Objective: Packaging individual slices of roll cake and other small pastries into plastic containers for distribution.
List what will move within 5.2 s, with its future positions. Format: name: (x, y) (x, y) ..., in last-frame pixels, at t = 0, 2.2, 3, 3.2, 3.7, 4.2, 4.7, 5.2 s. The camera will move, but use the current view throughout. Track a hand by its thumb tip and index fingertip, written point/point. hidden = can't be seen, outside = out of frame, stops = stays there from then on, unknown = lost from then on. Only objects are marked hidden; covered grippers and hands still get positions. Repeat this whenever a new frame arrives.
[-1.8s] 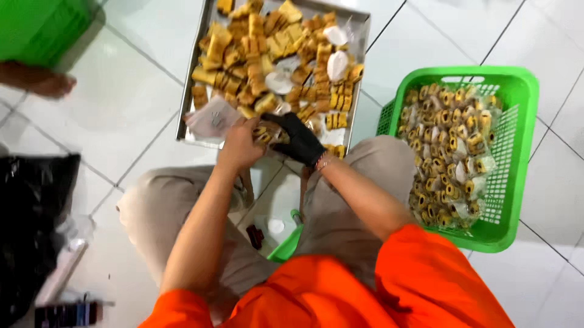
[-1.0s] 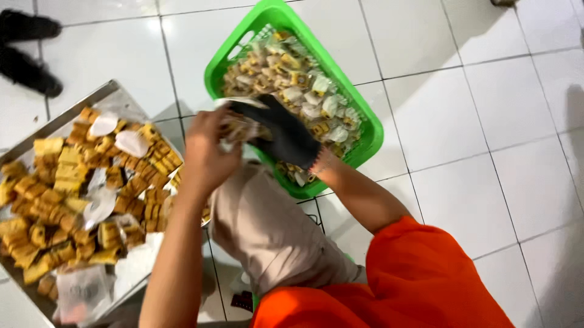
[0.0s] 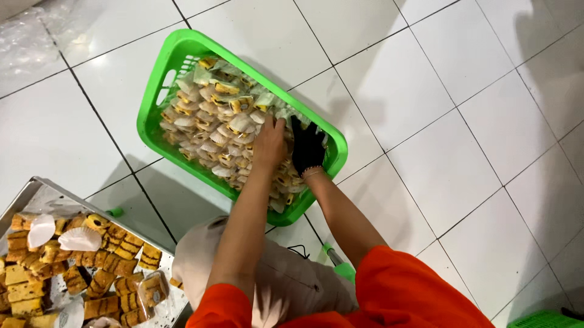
wrapped roll cake slice: (153, 290) (153, 290) (153, 290) (153, 290) (153, 290) (145, 303) (135, 318) (121, 307)
wrapped roll cake slice: outside outside outside outside outside outside (106, 326) (88, 308)
right hand: (302, 154)/(296, 119) (285, 92)/(295, 77) (228, 110)/(238, 100) (224, 106)/(233, 93) (192, 117)/(205, 96) (146, 276)/(150, 265) (115, 326)/(117, 286) (118, 289)/(125, 282)

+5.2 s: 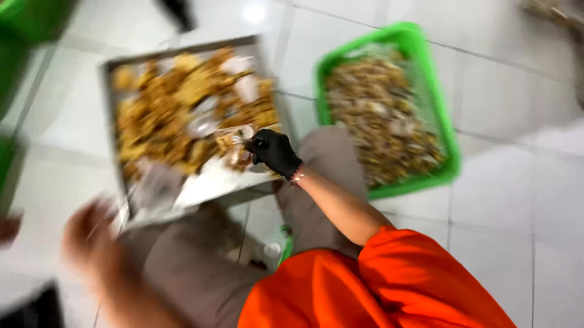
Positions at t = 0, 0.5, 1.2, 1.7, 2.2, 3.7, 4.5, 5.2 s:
clear plastic bag: hidden hidden hidden hidden hidden (237, 160) (196, 159) (163, 177)
right hand: (248, 146)/(253, 146) (405, 104)/(412, 99) (377, 86)/(397, 77) (291, 89)/(285, 81) (219, 123)/(220, 122) (250, 157)/(249, 155) (241, 174)/(237, 175) (273, 143)/(268, 141)

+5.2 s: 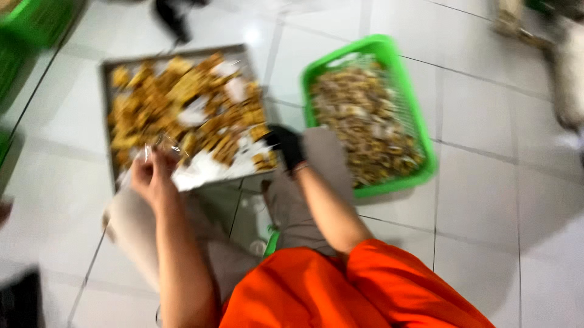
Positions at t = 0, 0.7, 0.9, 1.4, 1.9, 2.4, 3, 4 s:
clear plastic bag: (164, 153) (121, 192) (120, 189) (133, 197) (160, 177) (162, 154) (198, 144) (210, 134)
striped roll cake slice: hidden (196, 140) (196, 140) (196, 140) (195, 144) (197, 140) (207, 158) (216, 130)
left hand: (153, 154)/(155, 161) (84, 192)/(111, 201) (82, 198)/(101, 200) (86, 203)/(123, 202) (108, 187)/(136, 189) (141, 162)/(158, 163) (177, 145)/(198, 141) (213, 139)/(209, 141)
right hand: (269, 135)/(264, 133) (252, 158)/(256, 146) (236, 158)/(243, 146) (212, 163)/(212, 150) (199, 136)/(191, 137) (203, 150)/(200, 136) (217, 170)/(206, 147) (226, 131)/(231, 118)

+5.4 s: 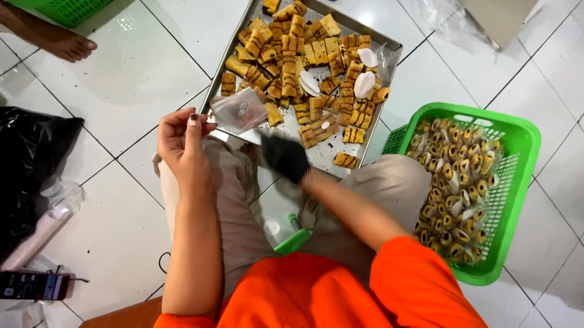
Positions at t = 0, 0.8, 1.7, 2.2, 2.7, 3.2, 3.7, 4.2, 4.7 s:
clear plastic bag: hidden hidden (250, 156) (271, 159) (260, 156) (260, 129) (262, 124) (293, 113) (297, 93)
striped roll cake slice: hidden (334, 101) (324, 106) (337, 97) (309, 85) (301, 96) (308, 113) (313, 141) (340, 107)
white paper liner: (308, 84) (308, 84) (308, 84) (308, 84) (300, 83) (293, 94) (297, 112) (313, 107) (334, 101)
left hand: (193, 117)/(191, 113) (268, 123)/(263, 123) (233, 128)/(245, 144) (250, 132)/(256, 153) (242, 128)/(250, 147) (244, 118)/(254, 134) (248, 119)/(259, 128) (279, 113)/(297, 107) (289, 99)/(300, 92)
right hand: (259, 143)/(260, 134) (293, 131)/(291, 127) (318, 110)/(328, 110) (324, 105)/(336, 96) (301, 88)/(307, 83) (291, 102)/(302, 98) (299, 123)/(308, 110) (301, 142)/(306, 129) (327, 115)/(338, 98)

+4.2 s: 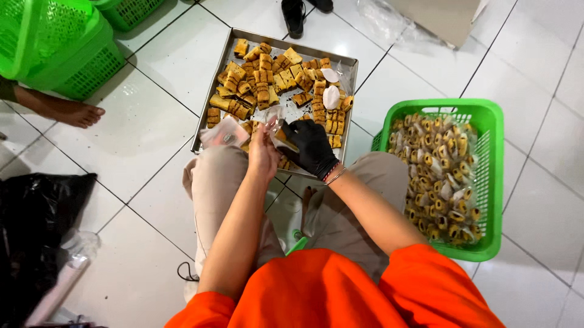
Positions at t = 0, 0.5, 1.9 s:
clear plastic bag: (271, 123) (272, 106) (287, 113)
striped roll cake slice: (285, 135) (306, 107) (279, 113)
white paper liner: (287, 114) (300, 104) (273, 114)
left hand: (259, 124)/(274, 118) (266, 112)/(275, 106) (295, 124)/(278, 109)
right hand: (280, 143)/(282, 132) (300, 119)/(306, 103) (308, 108)/(306, 114)

